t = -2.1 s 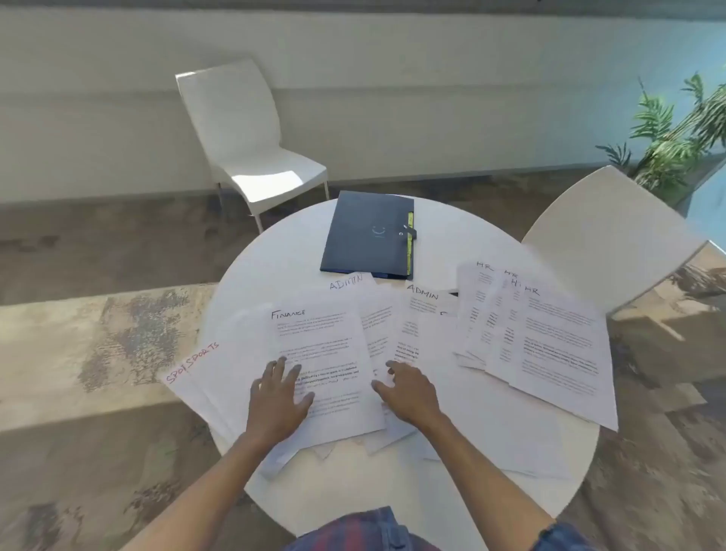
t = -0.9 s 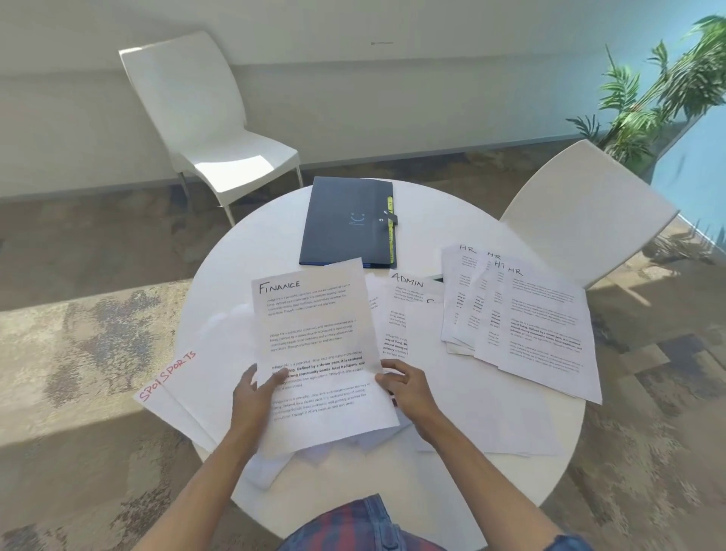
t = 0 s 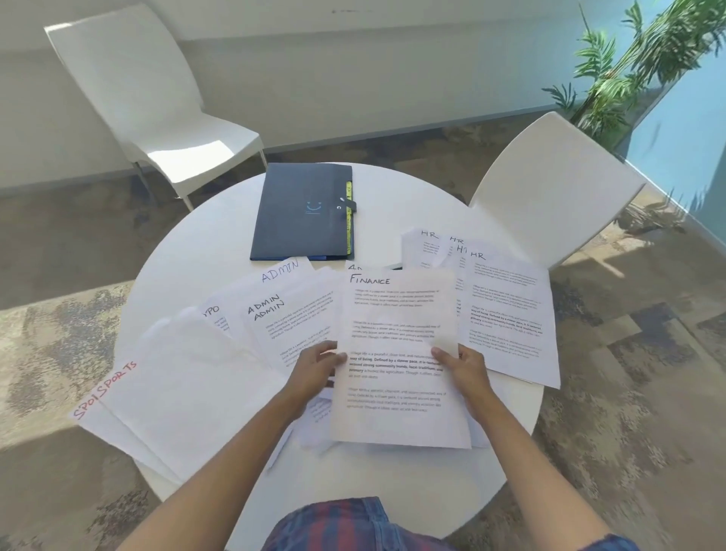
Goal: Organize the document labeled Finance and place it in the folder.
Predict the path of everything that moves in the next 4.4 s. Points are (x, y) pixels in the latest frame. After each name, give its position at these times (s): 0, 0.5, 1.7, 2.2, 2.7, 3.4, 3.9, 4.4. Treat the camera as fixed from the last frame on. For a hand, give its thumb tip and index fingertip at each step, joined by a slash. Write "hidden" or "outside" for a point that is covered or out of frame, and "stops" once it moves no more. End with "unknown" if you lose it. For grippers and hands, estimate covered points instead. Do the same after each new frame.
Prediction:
Finance sheet: (400, 354) (459, 348) (456, 354) (456, 357) (455, 358) (447, 341) (425, 314) (353, 276)
Finance sheet: (380, 305) (380, 305) (390, 323) (373, 319) (364, 317) (358, 318) (322, 282) (277, 265)
left hand: (344, 354)/(350, 350) (353, 305)/(354, 298) (370, 270)/(369, 270) (337, 287)/(320, 287) (318, 294)/(317, 304) (326, 306)/(318, 295) (280, 262)/(285, 264) (289, 251)/(305, 258)
right hand: (436, 351)/(434, 345) (489, 349)/(488, 342) (486, 354)/(484, 349) (484, 355)/(483, 350) (484, 354)/(483, 350) (475, 340)/(473, 333) (453, 316)/(450, 311) (395, 283)/(399, 270)

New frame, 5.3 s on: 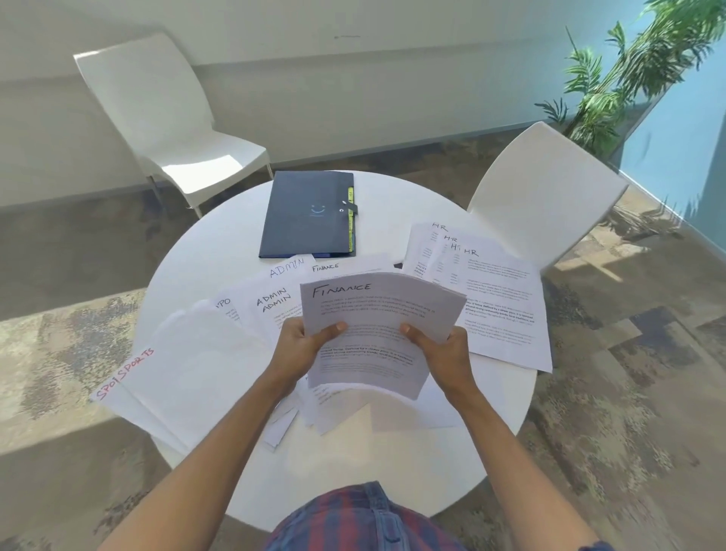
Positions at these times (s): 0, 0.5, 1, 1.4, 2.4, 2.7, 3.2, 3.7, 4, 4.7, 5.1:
Finance sheet: (374, 333) (383, 338) (438, 329) (437, 314) (365, 240) (348, 224) (358, 248) (369, 297) (375, 294) (373, 300) (379, 292)
Finance sheet: (346, 266) (346, 266) (346, 266) (373, 241) (314, 180) (293, 159) hidden hidden hidden hidden hidden
left hand: (341, 326)/(344, 317) (346, 337)/(346, 335) (323, 320)/(310, 326) (335, 307)/(312, 309) (303, 218)/(310, 212) (291, 203)/(306, 205) (318, 243)/(324, 239) (344, 287)/(343, 280) (349, 285)/(346, 272) (347, 289)/(346, 288) (349, 287)/(351, 285)
right hand: (404, 328)/(407, 321) (417, 343)/(416, 340) (464, 328)/(465, 328) (459, 314)/(460, 311) (401, 240)/(400, 239) (383, 233)/(384, 226) (389, 251)/(391, 245) (395, 284)/(400, 277) (401, 284)/(407, 278) (399, 292)/(397, 293) (405, 290)/(403, 287)

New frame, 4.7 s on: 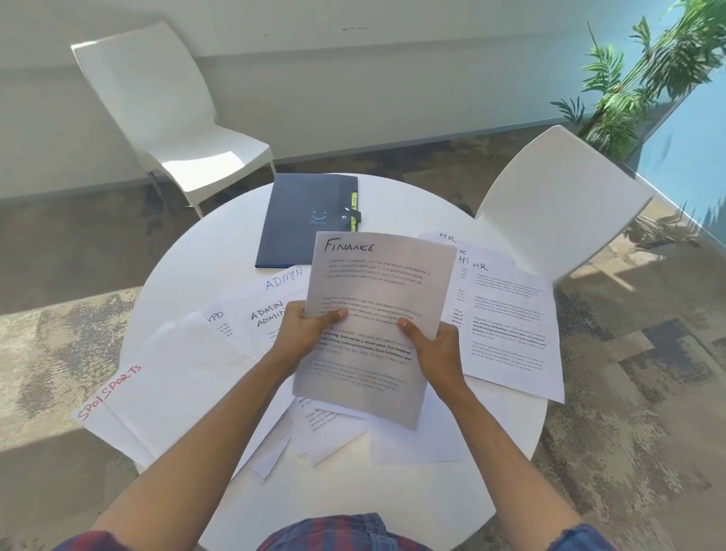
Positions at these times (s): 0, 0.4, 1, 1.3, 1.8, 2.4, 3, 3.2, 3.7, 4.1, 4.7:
Finance sheet: (373, 326) (380, 314) (402, 267) (416, 257) (420, 254) (427, 257) (413, 263) (412, 262) (415, 260) (424, 261) (424, 261)
dark blue expanding folder: (306, 216) (306, 216) (306, 216) (312, 216) (322, 212) (335, 212) stops
left hand: (344, 313)/(343, 310) (348, 308)/(350, 305) (347, 246)/(346, 246) (359, 238)/(327, 223) (352, 249)/(336, 221) (353, 246)/(363, 238) (346, 243)/(360, 240) (349, 244)/(343, 229) (348, 235)/(339, 224) (344, 223)/(344, 222) (346, 242)/(344, 214)
right hand: (401, 318)/(399, 318) (408, 313)/(406, 309) (419, 274)/(421, 273) (433, 267)/(434, 266) (434, 263)/(435, 262) (439, 268)/(440, 266) (430, 270)/(430, 269) (430, 268)/(431, 265) (432, 268)/(433, 265) (439, 268)/(440, 266) (439, 268)/(438, 266)

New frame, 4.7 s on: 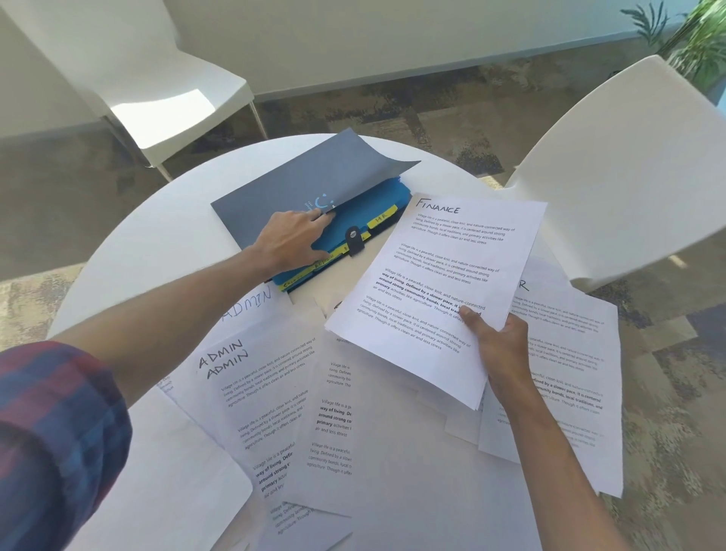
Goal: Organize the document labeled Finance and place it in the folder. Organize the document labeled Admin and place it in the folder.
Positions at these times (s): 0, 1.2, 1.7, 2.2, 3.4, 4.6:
Finance sheet: (441, 294) (393, 260) (362, 219) (364, 190) hidden hidden
dark blue expanding folder: (314, 207) (315, 199) (321, 205) (334, 211) (325, 210) (325, 210)
left hand: (331, 250)/(329, 207) (302, 218)/(316, 209) (304, 209)/(317, 209) (320, 204)/(327, 205) (269, 358)/(275, 348) (213, 387)/(183, 359)
right hand: (462, 308)/(462, 303) (423, 275)/(424, 265) (372, 231)/(372, 232) (333, 210)/(337, 215) (361, 395)/(357, 380) (313, 496)/(314, 437)

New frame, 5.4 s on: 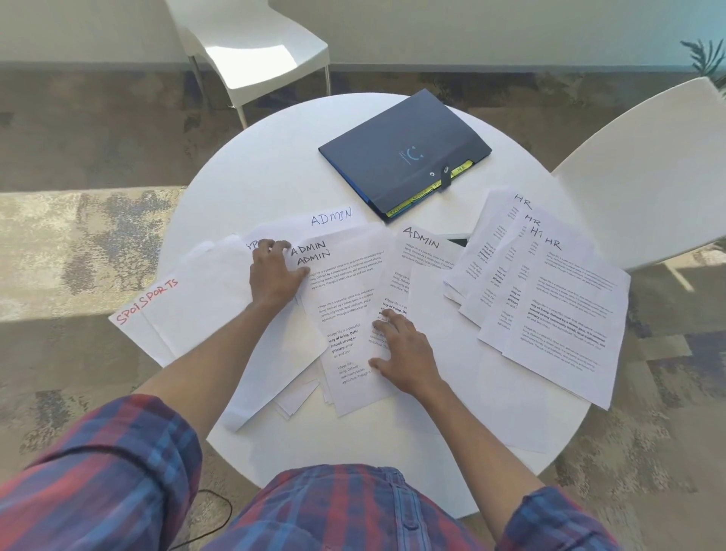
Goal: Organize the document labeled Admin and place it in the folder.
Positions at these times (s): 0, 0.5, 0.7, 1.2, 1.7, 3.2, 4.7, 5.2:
pair of Admin sheets: (346, 312) (345, 309) (343, 298) (333, 202) (379, 218) (426, 327) (491, 311) (481, 306)
Admin sheet: (405, 284) (405, 284) (405, 284) (405, 284) (405, 284) hidden (376, 304) (357, 314)
left hand: (306, 269)/(288, 250) (310, 267)/(304, 264) (305, 246)/(304, 251) (263, 104)/(274, 102) (339, 207)/(345, 202) (381, 305)/(382, 307) (336, 293)/(333, 310) (317, 264)/(285, 247)
right hand: (372, 360)/(377, 322) (370, 344)/(377, 310) (373, 323)/(384, 291) (377, 201)/(394, 176) (434, 218)/(427, 222) (466, 343)/(463, 342) (531, 316)/(533, 312) (518, 312)/(520, 310)

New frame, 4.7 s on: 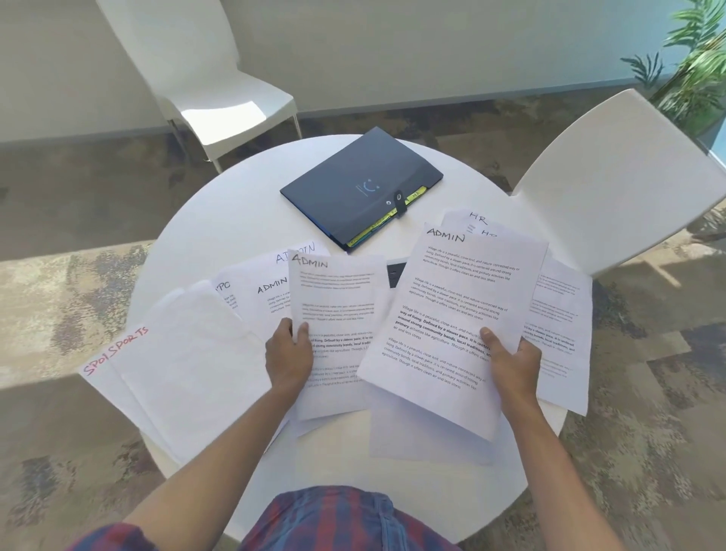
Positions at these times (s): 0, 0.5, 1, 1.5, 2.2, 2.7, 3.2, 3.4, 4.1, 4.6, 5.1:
pair of Admin sheets: (456, 327) (444, 323) (440, 324) (435, 326) (431, 328) (428, 328) (428, 327) (423, 324) (367, 258) (365, 271) (363, 286)
Admin sheet: (337, 333) (323, 344) (321, 344) (318, 355) (317, 358) (321, 357) (321, 353) (317, 327) (264, 278) (269, 216) hidden
Admin sheet: (276, 301) (276, 301) hidden hidden (258, 312) (270, 307) (270, 297) (259, 279) (214, 202) (244, 206) hidden
left hand: (298, 326)/(296, 342) (279, 299)/(248, 286) (290, 297)/(267, 279) (275, 297)/(257, 292) (278, 317)/(260, 309) (302, 331)/(295, 324) (297, 331)/(295, 321) (281, 303)/(280, 300) (272, 241)/(278, 233) (298, 242)/(311, 236) (321, 259)/(326, 250)
right hand: (485, 328)/(488, 324) (472, 325)/(475, 324) (467, 326)/(471, 321) (464, 326)/(465, 323) (462, 326)/(464, 323) (458, 326)/(460, 326) (459, 326)/(460, 327) (454, 322)/(454, 320) (406, 266)/(404, 259) (407, 279)/(412, 266) (399, 296)/(403, 278)

